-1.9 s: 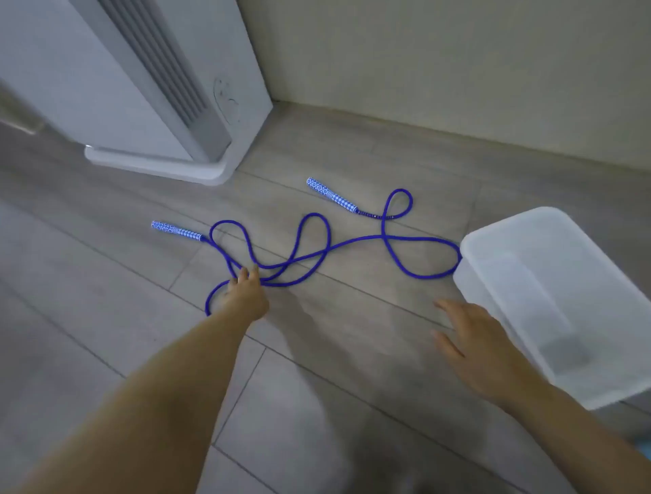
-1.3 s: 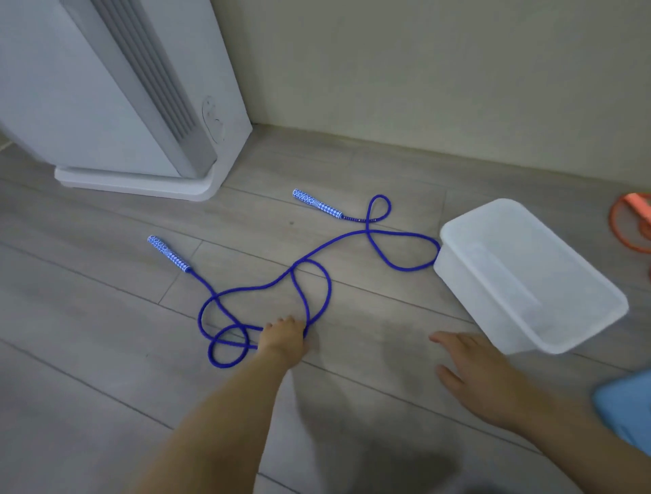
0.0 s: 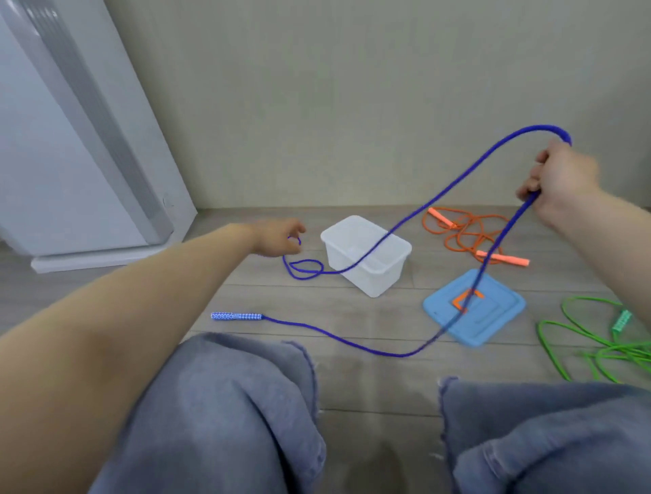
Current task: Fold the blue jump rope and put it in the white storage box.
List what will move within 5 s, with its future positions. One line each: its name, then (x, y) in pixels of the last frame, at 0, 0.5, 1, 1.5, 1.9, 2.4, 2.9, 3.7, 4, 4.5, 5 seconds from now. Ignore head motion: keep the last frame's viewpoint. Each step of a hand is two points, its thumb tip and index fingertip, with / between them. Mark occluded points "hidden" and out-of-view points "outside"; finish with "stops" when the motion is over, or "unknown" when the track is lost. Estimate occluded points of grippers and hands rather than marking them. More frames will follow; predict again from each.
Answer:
blue jump rope: (407, 234) (366, 298) (343, 301) (346, 292) (375, 273) (396, 267) (396, 266) (379, 264) (382, 263) (387, 269) (387, 264)
left hand: (300, 248)/(301, 231) (266, 325)/(273, 310) (271, 333)/(275, 327) (310, 268)/(307, 272) (373, 191)/(372, 200) (401, 219)/(410, 208) (422, 232)/(419, 244) (384, 192)/(381, 200) (390, 214)/(382, 225) (422, 204)/(413, 241) (420, 227)/(412, 244)
right hand: (549, 157)/(543, 158) (416, 246)/(412, 252) (386, 280)/(380, 285) (412, 267)/(403, 268) (392, 235)/(387, 229) (416, 176)/(418, 175) (441, 169)/(444, 168) (472, 299)/(476, 303) (457, 215)/(454, 223) (434, 217)/(426, 218) (425, 215)/(460, 228)

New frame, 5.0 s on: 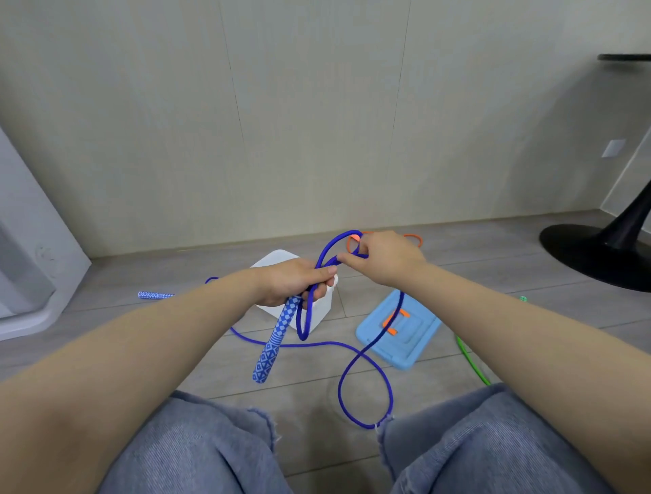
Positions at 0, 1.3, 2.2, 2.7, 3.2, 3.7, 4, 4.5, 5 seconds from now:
blue jump rope: (310, 306) (318, 295) (290, 287) (297, 292) (313, 296) (286, 276) (287, 281) (309, 289) (317, 286)
left hand: (336, 267)/(329, 286) (337, 250)/(332, 269) (278, 249)/(283, 244) (313, 245)/(310, 264) (337, 273)/(338, 281) (287, 252)/(288, 260) (290, 257)/(291, 257) (331, 246)/(327, 269) (326, 257)/(332, 266)
right hand: (339, 253)/(374, 263) (346, 277)/(332, 283) (388, 299)/(409, 314) (363, 246)/(361, 261) (341, 255)/(345, 260) (381, 245)/(402, 275) (368, 246)/(360, 268) (331, 273)/(329, 265) (334, 292)/(325, 285)

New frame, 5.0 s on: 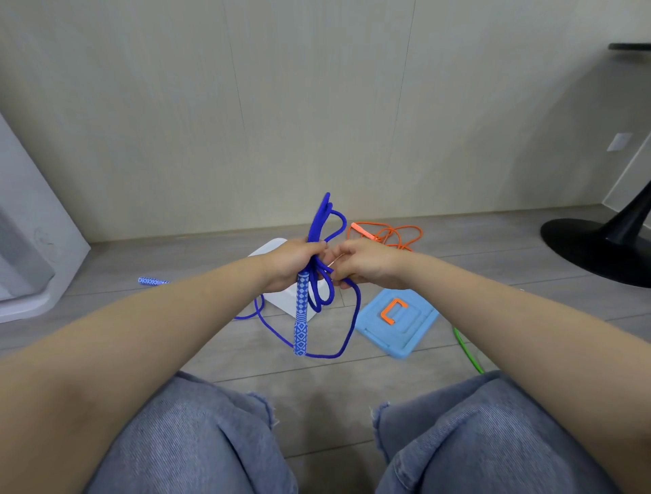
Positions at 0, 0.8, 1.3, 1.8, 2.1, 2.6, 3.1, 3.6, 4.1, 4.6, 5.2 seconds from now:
blue jump rope: (315, 273) (290, 265) (304, 277) (310, 279) (299, 273) (284, 262) (304, 259) (314, 259) (280, 226) (278, 236) (293, 252)
left hand: (326, 245)/(331, 253) (296, 231)/(294, 238) (326, 230)/(317, 260) (331, 276)/(328, 273) (318, 264)/(311, 270) (290, 249)/(290, 250) (314, 237)/(312, 246) (313, 255)/(332, 252) (284, 200)/(292, 201) (284, 206)/(287, 214) (318, 233)/(309, 243)
right hand: (332, 279)/(323, 272) (370, 237)/(380, 253) (348, 253)/(344, 256) (342, 246)/(358, 247) (355, 250)/(391, 260) (390, 222)/(385, 232) (344, 247)/(321, 245) (323, 259)/(328, 258) (338, 253)/(338, 261) (387, 252)/(403, 268) (344, 229)/(343, 231)

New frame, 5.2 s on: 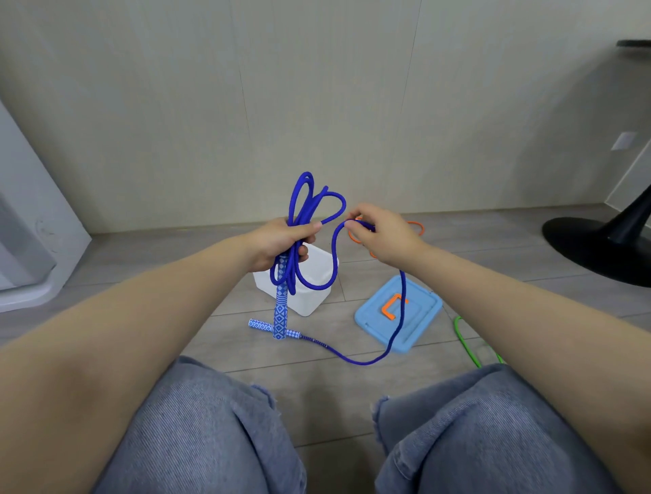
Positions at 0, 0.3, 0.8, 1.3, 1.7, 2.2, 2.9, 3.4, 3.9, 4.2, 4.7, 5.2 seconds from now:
blue jump rope: (297, 244) (312, 250) (304, 267) (281, 262) (295, 238) (311, 245) (305, 238) (271, 239) (298, 250) (312, 255) (310, 261) (288, 239)
left hand: (322, 226)/(313, 236) (341, 237)/(342, 242) (334, 262)/(318, 269) (300, 253)/(290, 261) (313, 219)/(298, 235) (336, 233)/(329, 237) (314, 224)/(322, 226) (281, 217)/(276, 227) (322, 229)/(313, 238) (340, 234)/(337, 249) (340, 255)/(341, 259) (309, 225)/(301, 227)
right hand: (349, 222)/(348, 224) (348, 226)/(351, 225) (337, 244)/(347, 244) (378, 254)/(385, 271) (355, 241)/(345, 252) (338, 258)/(336, 255) (356, 277)/(359, 280) (393, 267)/(408, 284) (364, 241)/(360, 259) (352, 235)/(343, 251) (342, 236)/(343, 253) (364, 251)/(354, 262)

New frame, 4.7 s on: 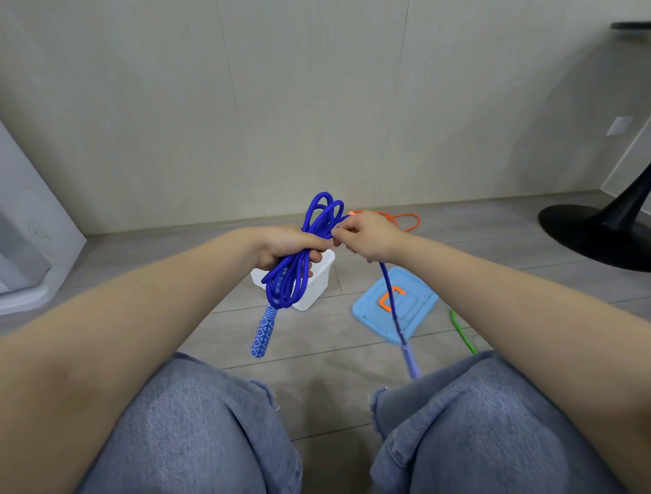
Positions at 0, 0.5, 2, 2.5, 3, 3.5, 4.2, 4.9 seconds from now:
blue jump rope: (302, 255) (280, 233) (293, 260) (323, 285) (321, 275) (317, 254) (328, 303) (317, 256)
left hand: (332, 248)/(333, 252) (300, 219)/(293, 221) (301, 261)/(292, 260) (306, 286)/(302, 281) (312, 258)/(308, 264) (328, 267)/(322, 258) (321, 312)/(318, 306) (320, 263)/(331, 257)
right hand: (333, 229)/(335, 246) (356, 244)/(347, 255) (319, 278)/(309, 295) (340, 263)/(357, 272) (313, 250)/(305, 259) (320, 274)/(340, 309) (347, 281)/(365, 279) (325, 283)/(336, 280)

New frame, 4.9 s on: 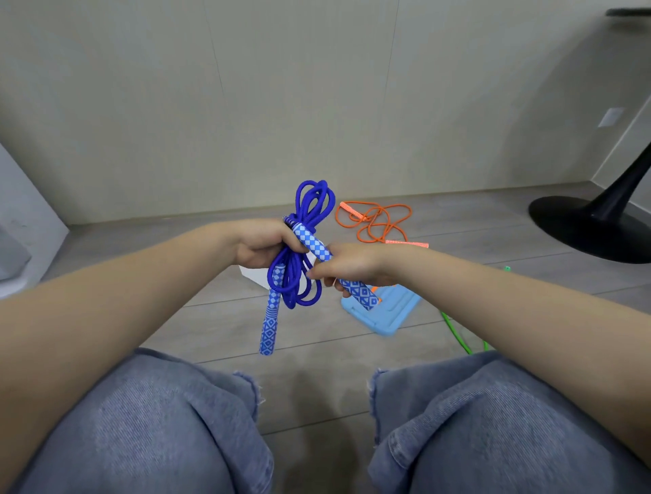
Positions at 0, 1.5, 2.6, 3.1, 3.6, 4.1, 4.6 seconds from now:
blue jump rope: (300, 247) (323, 198) (301, 207) (305, 196) (300, 193) stops
left hand: (304, 254)/(315, 249) (323, 201)/(323, 210) (316, 201)/(319, 212) (318, 193)/(320, 203) (304, 180)/(306, 201) (303, 171)/(322, 195) (305, 183)/(311, 208)
right hand: (307, 275)/(319, 272) (339, 233)/(336, 230) (324, 218)/(326, 205) (324, 203)/(330, 189) (325, 210)/(309, 211) (327, 185)/(305, 196) (315, 213)/(312, 207)

